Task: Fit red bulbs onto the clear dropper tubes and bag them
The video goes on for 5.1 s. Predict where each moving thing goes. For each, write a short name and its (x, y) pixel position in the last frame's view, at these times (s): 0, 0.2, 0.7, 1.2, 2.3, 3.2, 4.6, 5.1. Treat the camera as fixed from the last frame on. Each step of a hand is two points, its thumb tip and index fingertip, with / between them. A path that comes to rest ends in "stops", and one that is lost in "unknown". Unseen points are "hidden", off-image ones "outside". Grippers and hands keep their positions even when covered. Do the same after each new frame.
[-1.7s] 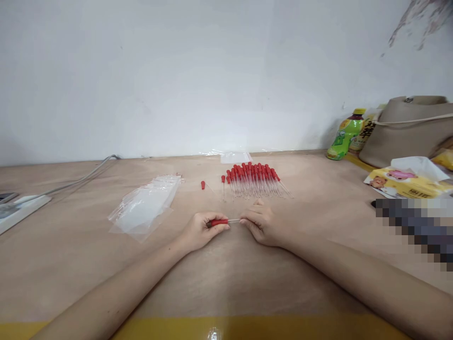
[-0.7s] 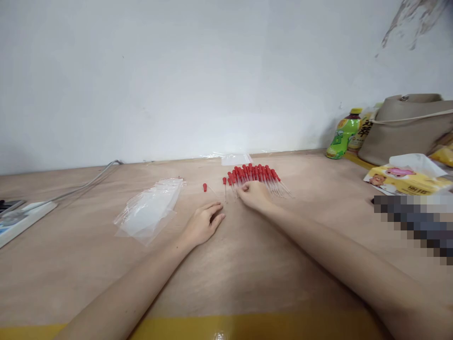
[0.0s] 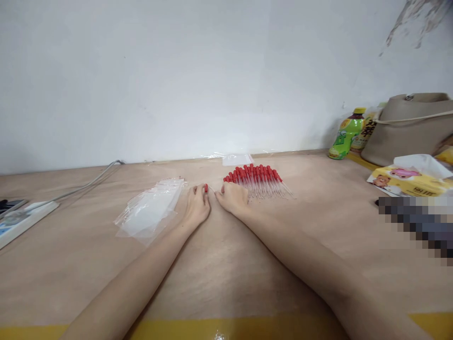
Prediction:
red rubber bulb: (206, 188) (207, 188) (204, 183) (223, 210) (228, 216) (229, 218) (251, 191) hidden
clear dropper tube: (215, 193) (215, 193) (244, 215) (245, 215) (241, 216) (241, 218) (252, 202) hidden
left hand: (206, 195)/(207, 186) (208, 185)/(210, 183) (207, 185)/(208, 178) (224, 212)/(226, 206) (230, 218)/(234, 218) (232, 220)/(236, 217) (222, 215)/(219, 202) (222, 216)/(219, 202)
right hand: (218, 191)/(224, 191) (218, 194)/(221, 195) (253, 217)/(254, 214) (252, 214)/(253, 218) (249, 215)/(245, 218) (253, 217)/(249, 219) (246, 192)/(247, 199) (230, 182)/(234, 187)

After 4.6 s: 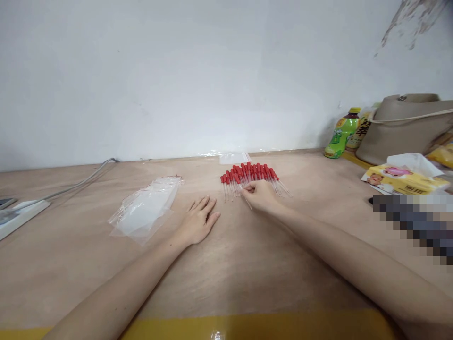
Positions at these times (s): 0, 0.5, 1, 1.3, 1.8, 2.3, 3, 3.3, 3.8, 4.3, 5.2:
clear zip bag: hidden hidden hidden (150, 218) (153, 213) (155, 204) (240, 227) (235, 229) stops
clear dropper with red bulb: hidden hidden hidden hidden hidden hidden hidden hidden hidden (244, 170) (271, 198)
left hand: (218, 214)/(216, 200) (219, 214)/(216, 200) (216, 215)/(211, 199) (217, 214)/(212, 200) (188, 208)/(177, 197) (170, 209)/(176, 212) (222, 242)/(231, 220) (223, 235)/(233, 218) (226, 241)/(234, 218) stops
right hand: (243, 191)/(244, 198) (227, 181)/(232, 185) (244, 213)/(240, 208) (262, 225)/(251, 212) (262, 222)/(252, 212) (261, 223)/(252, 213) (267, 217)/(256, 216) (266, 245)/(250, 226) (263, 238)/(253, 229) (238, 166)/(240, 165) (278, 181)/(282, 186)

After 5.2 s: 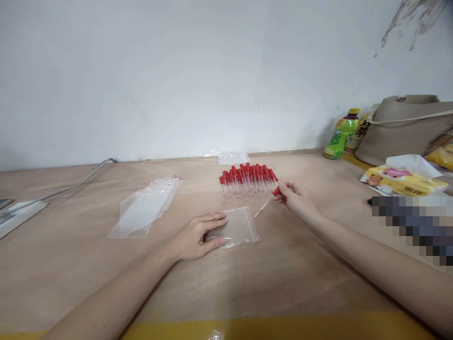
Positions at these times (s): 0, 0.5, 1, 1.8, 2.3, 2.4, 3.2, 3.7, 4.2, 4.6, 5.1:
clear dropper with red bulb: (270, 199) (251, 222) (238, 229) stops
clear dropper with red bulb: hidden hidden hidden hidden hidden hidden (251, 165) (280, 196) (258, 220) (240, 226) (238, 227)
left hand: (223, 242)/(230, 220) (226, 241)/(230, 214) (232, 239)/(236, 213) (218, 243)/(229, 229) (217, 240)/(227, 228) (217, 239)/(227, 229) (220, 239)/(231, 227) (219, 238)/(230, 226) (219, 237)/(229, 218) (220, 238)/(230, 219) (219, 237)/(230, 223)
right hand: (278, 182)/(281, 188) (263, 219)/(263, 217) (253, 231)/(254, 230) (263, 217)/(260, 234) (259, 214)/(256, 207) (261, 203)/(260, 201) (250, 158)/(251, 159) (291, 182)/(291, 188) (269, 219)/(267, 220) (261, 225)/(255, 221) (260, 177)/(257, 178)

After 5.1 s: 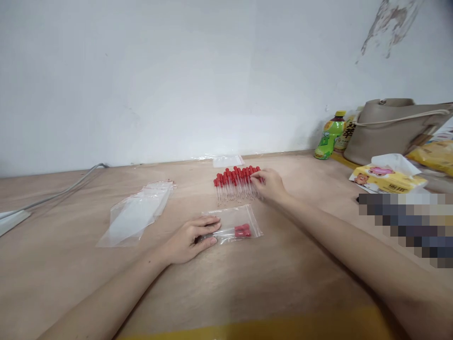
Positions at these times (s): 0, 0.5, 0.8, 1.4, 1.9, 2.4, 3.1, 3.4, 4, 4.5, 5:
clear dropper with red bulb: hidden (237, 170) (256, 175) (275, 201) (245, 221) (233, 225) stops
clear dropper with red bulb: hidden hidden hidden hidden hidden hidden (253, 170) (256, 171) (255, 209) (239, 219) (230, 221)
right hand: (253, 179)/(251, 180) (236, 164)/(236, 166) (258, 162)/(260, 163) (286, 187)/(288, 191) (261, 219)/(258, 216) (252, 219)/(250, 223) (250, 166)/(250, 167) (255, 160)/(254, 164) (267, 197)/(267, 201) (254, 216)/(251, 210) (253, 209)/(252, 205)

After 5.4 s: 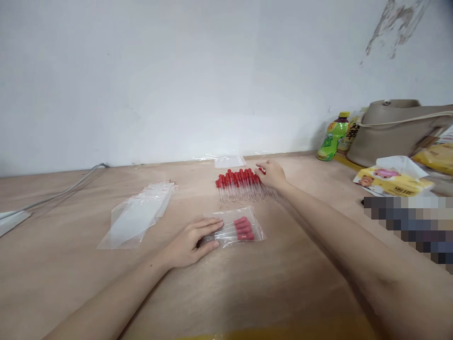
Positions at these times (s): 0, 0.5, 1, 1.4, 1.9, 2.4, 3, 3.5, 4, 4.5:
clear zip bag: (236, 227) (236, 227) (235, 227) (234, 227) (236, 228) (235, 228) (234, 228) (235, 229) (234, 232) (214, 237)
clear dropper with red bulb: (264, 174) (260, 173) (275, 199) (267, 202) (247, 218) (241, 215) hidden hidden hidden hidden
left hand: (217, 244)/(226, 224) (217, 243)/(227, 224) (217, 244)/(226, 223) (216, 244)/(226, 224) (216, 246)/(227, 224) (217, 245)/(228, 225) (217, 246)/(228, 226) (217, 246)/(228, 226) (215, 247)/(229, 229) (203, 224)/(209, 213)
right hand: (257, 170)/(256, 166) (256, 166)/(255, 167) (283, 186)/(282, 187) (276, 192)/(277, 195) (258, 218)/(258, 213) (250, 210)/(252, 210) (254, 216)/(248, 215) (251, 216)/(248, 218) (257, 220)/(246, 210) (251, 222)/(242, 225)

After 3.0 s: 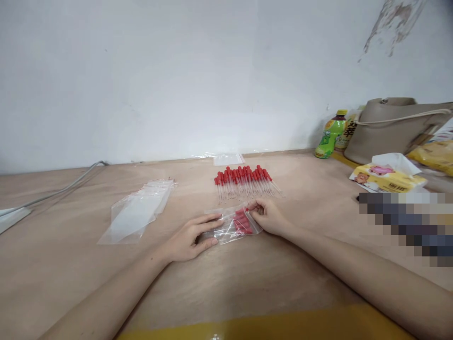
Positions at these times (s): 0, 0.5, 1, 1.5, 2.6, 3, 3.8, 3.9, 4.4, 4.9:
clear zip bag: (232, 224) (232, 225) (232, 227) (213, 232) (191, 191) stops
clear zip bag: (130, 217) (130, 217) (130, 217) (130, 217) (130, 207) (130, 203) (234, 224) stops
clear dropper with red bulb: hidden hidden hidden hidden hidden hidden (253, 173) (252, 172) (266, 173) (268, 200)
left hand: (215, 241)/(226, 221) (215, 241)/(226, 222) (213, 242)/(227, 225) (202, 220)/(207, 209) unknown
right hand: (252, 212)/(246, 211) (248, 213)/(246, 214) (254, 216)/(244, 206) (248, 217)/(239, 221) (246, 221)/(241, 214) (247, 219)/(242, 214) (249, 167)/(249, 167) (247, 166)/(249, 168) (265, 157)/(266, 161) (275, 187)/(274, 193)

